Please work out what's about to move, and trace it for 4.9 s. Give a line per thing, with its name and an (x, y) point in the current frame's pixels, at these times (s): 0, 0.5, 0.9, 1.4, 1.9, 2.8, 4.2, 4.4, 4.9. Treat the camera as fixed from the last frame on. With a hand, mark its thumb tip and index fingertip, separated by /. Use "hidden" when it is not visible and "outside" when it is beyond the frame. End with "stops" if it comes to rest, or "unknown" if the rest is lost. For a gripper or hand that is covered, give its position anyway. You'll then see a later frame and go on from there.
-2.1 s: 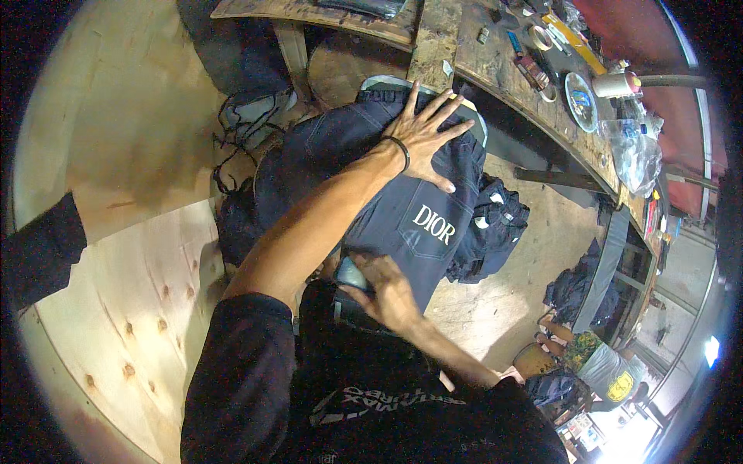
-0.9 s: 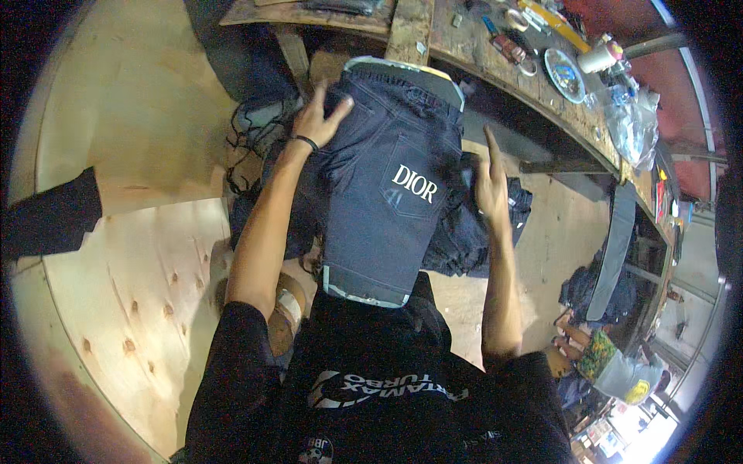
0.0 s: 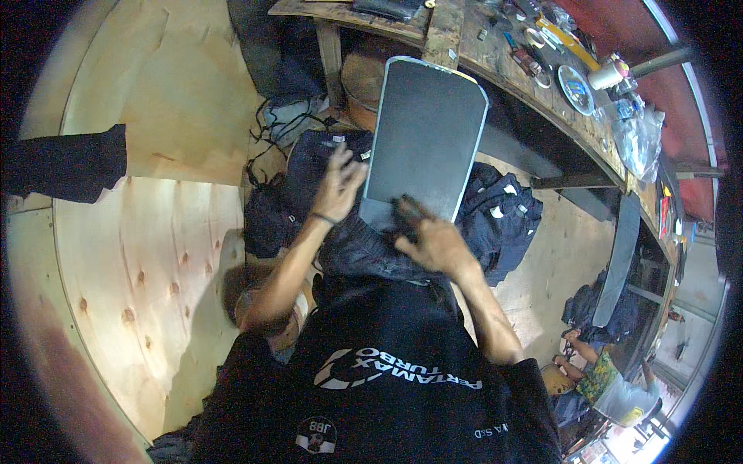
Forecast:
light blue hand brush: (409, 213) (405, 253) (458, 250) (480, 178) (400, 244) (371, 242) (454, 154) (361, 218) (454, 159)
navy DIOR shorts: (374, 246) (389, 258) (392, 261) (404, 188) (408, 165) (404, 172) (408, 182) (407, 226) (407, 199)
left hand: (364, 177)/(344, 153) (373, 244)/(367, 217) (278, 216)/(285, 221) (408, 87)/(375, 65) (455, 151)/(457, 86) (466, 161)/(473, 99) (391, 159)/(369, 133) (351, 223)/(339, 206) (410, 150)/(367, 134)
right hand: (400, 247)/(404, 214) (400, 268)/(397, 251) (441, 259)/(450, 238) (500, 167)/(486, 170) (382, 258)/(402, 221) (375, 236)/(385, 209) (436, 167)/(463, 152) (344, 215)/(368, 188) (442, 154)/(474, 138)

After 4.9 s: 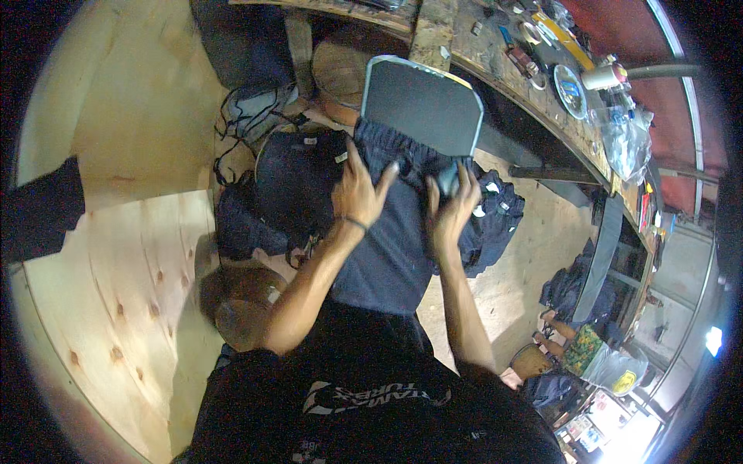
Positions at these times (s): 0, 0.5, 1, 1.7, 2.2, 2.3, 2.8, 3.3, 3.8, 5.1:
light blue hand brush: (445, 177) (459, 103) (458, 102) (423, 161) (381, 236) (407, 144) (399, 243) (398, 186) (483, 171) (451, 304)
navy DIOR shorts: (392, 220) (385, 172) (378, 170) (383, 169) (400, 175) (391, 188) (393, 180) (392, 179) (412, 176) (479, 222)
left hand: (394, 164)/(345, 143) (426, 155)/(401, 133) (407, 142)/(395, 99) (434, 123)/(430, 55) (442, 119)/(415, 43) (441, 119)/(413, 44) (440, 117)/(416, 42) (441, 117)/(424, 45) (452, 105)/(428, 47) (346, 203)/(338, 183)
right hand: (431, 171)/(468, 155) (446, 101)/(472, 94) (443, 103)/(468, 94) (410, 175)/(432, 150) (377, 237)/(380, 201) (384, 223)/(392, 193) (388, 242)/(401, 202) (384, 215)/(398, 180) (480, 170)/(477, 162) (465, 279)/(479, 279)

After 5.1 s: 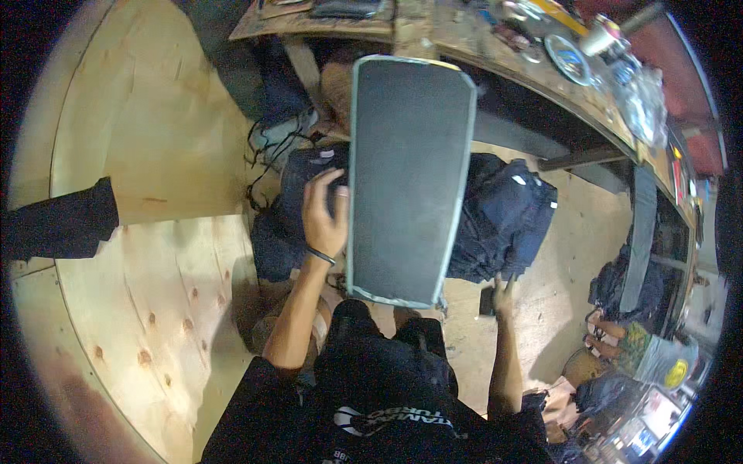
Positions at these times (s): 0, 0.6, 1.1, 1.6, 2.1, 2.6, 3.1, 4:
light blue hand brush: (488, 302) (416, 342) (467, 317) (442, 293) (429, 268) (414, 239) (397, 209) (418, 149)
navy DIOR shorts: (304, 186) (353, 325) (373, 323) (387, 288) (391, 201) (365, 176) (397, 167) (399, 167)
left hand: (351, 192)/(343, 174) (364, 274)/(364, 269) (376, 282)/(351, 272) (377, 262)/(345, 251) (429, 194)/(433, 142) (412, 133)/(405, 105) (443, 130)/(444, 71) (450, 120)/(454, 47)
right hand: (499, 272)/(516, 272) (411, 338)/(421, 320) (449, 311)/(450, 300) (435, 287)/(439, 274) (427, 230)/(444, 234) (427, 176)/(438, 186) (384, 230)/(403, 188) (398, 220)/(397, 189)

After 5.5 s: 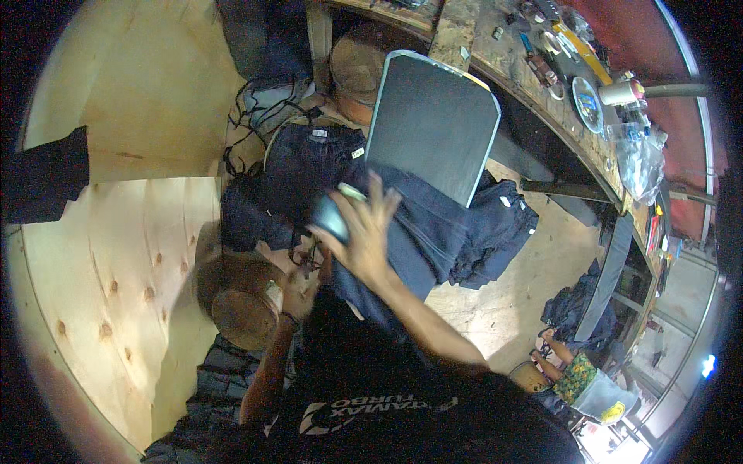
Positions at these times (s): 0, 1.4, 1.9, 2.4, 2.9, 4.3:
light blue hand brush: (330, 218) (434, 181) (423, 181) (386, 191) (410, 128) (488, 241)
navy DIOR shorts: (401, 244) (425, 154) (428, 152) (439, 157) (429, 151) (410, 206)
left hand: (324, 260)/(310, 239) (472, 108)/(453, 43) (483, 109)/(483, 53) (485, 108)/(484, 54) (464, 112)/(474, 55) (433, 205)/(457, 142)
right hand: (321, 231)/(345, 192) (416, 209)/(436, 192) (390, 227)/(412, 204) (364, 207)/(386, 190) (392, 147)/(411, 121) (447, 227)/(475, 218)

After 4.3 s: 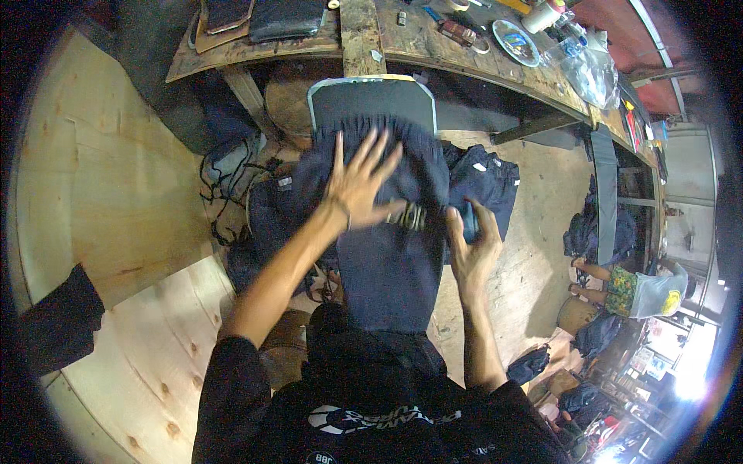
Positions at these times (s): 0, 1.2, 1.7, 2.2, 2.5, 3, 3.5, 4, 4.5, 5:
light blue hand brush: (468, 222) (381, 246) (390, 199) (435, 140) (433, 249) (418, 255) (418, 268) (430, 266) (447, 248) (455, 245)
navy DIOR shorts: (385, 220) (372, 189) (366, 185) stops
left hand: (406, 210)/(403, 144) (413, 144)/(415, 80) (415, 155)/(406, 91) (324, 119)/(296, 106) (384, 266)/(384, 244) (393, 266)/(383, 262) (342, 258)/(375, 289) (381, 271)/(398, 292) (398, 271)/(403, 271) (405, 302)/(412, 293)
right hand: (425, 225)/(449, 205) (381, 269)/(376, 239) (380, 233)/(390, 198) (430, 136)/(437, 119) (435, 238)/(436, 229) (416, 258)/(411, 244) (417, 275)/(415, 263) (427, 271)/(427, 260) (441, 250)/(443, 236) (448, 245)/(450, 234)

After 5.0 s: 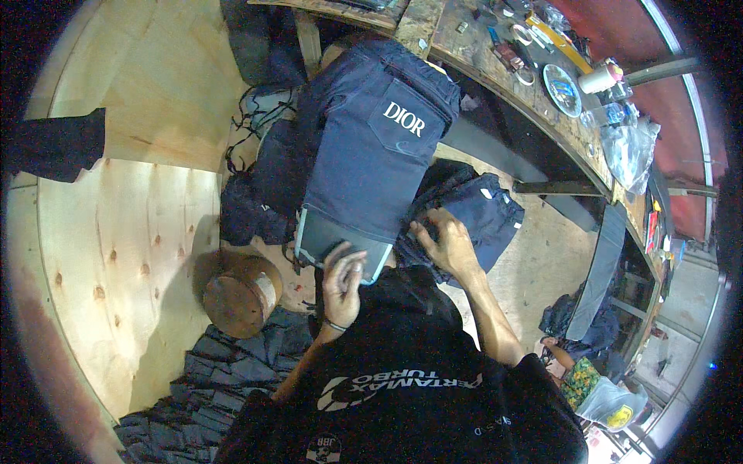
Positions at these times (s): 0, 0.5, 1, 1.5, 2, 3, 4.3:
light blue hand brush: (423, 231) (422, 231) (360, 196) (362, 175) (369, 194) (384, 182) (440, 81)
navy DIOR shorts: (369, 139) (369, 139) (372, 141) (377, 136) (378, 138) (368, 195) (378, 147)
left hand: (352, 262)/(364, 259) (220, 319)/(221, 316) (424, 128)/(432, 68) (430, 117)/(430, 52) (427, 112)/(427, 53) (322, 201)/(318, 192) (397, 121)/(376, 121)
right hand: (416, 226)/(424, 220) (416, 222)/(425, 220) (353, 216)/(368, 174) (353, 202)/(350, 169) (372, 211)/(365, 178) (363, 193)/(395, 168) (425, 79)/(453, 75)

